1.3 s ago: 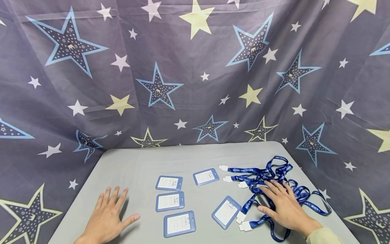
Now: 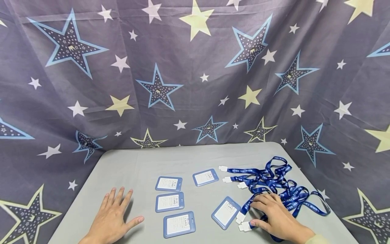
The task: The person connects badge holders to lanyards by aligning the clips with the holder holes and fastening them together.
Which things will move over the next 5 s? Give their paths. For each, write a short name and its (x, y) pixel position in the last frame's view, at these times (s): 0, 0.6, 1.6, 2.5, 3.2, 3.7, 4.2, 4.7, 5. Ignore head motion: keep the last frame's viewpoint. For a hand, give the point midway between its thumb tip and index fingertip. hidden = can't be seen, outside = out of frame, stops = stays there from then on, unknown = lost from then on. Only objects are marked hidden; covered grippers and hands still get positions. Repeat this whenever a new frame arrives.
right hand: (244, 213) (241, 222) (238, 227) (236, 228) (234, 228) (233, 228) stops

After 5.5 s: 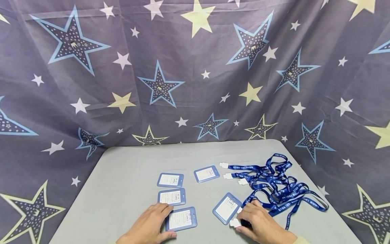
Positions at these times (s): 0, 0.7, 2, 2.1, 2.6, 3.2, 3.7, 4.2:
blue lanyard with white clip: (286, 204) (284, 206) (278, 210) (278, 211) (275, 212) (272, 214) (269, 215) (266, 216)
right hand: (230, 224) (228, 225) (220, 227) (219, 227) (215, 227) (212, 227) (209, 226) (206, 226)

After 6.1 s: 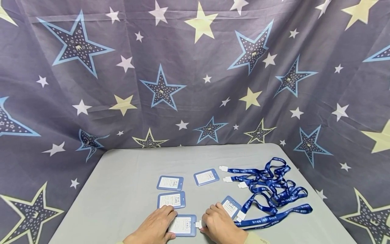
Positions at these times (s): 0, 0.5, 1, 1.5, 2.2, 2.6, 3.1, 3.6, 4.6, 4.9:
blue lanyard with white clip: (260, 220) (260, 221) (260, 221) (259, 222) (259, 222) (259, 222) (259, 222) (258, 222) (246, 224) (246, 224)
right hand: (198, 226) (198, 226) (198, 226) (197, 225) (196, 225) (196, 225) (196, 227) (199, 221) (216, 214) (220, 213)

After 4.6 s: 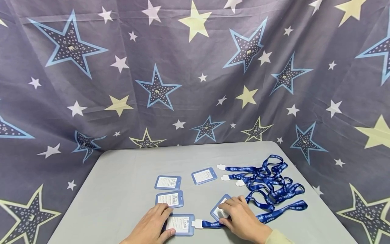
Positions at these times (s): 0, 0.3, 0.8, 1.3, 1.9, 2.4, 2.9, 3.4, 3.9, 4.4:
right hand: (213, 212) (218, 211) (224, 210) (230, 210) (234, 211) (234, 211) stops

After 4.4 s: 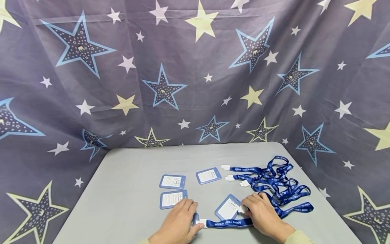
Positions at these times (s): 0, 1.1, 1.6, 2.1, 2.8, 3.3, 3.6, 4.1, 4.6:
left hand: (196, 212) (213, 206) (218, 207) (221, 208) (224, 209) (224, 210) (223, 209) (222, 208) (218, 210)

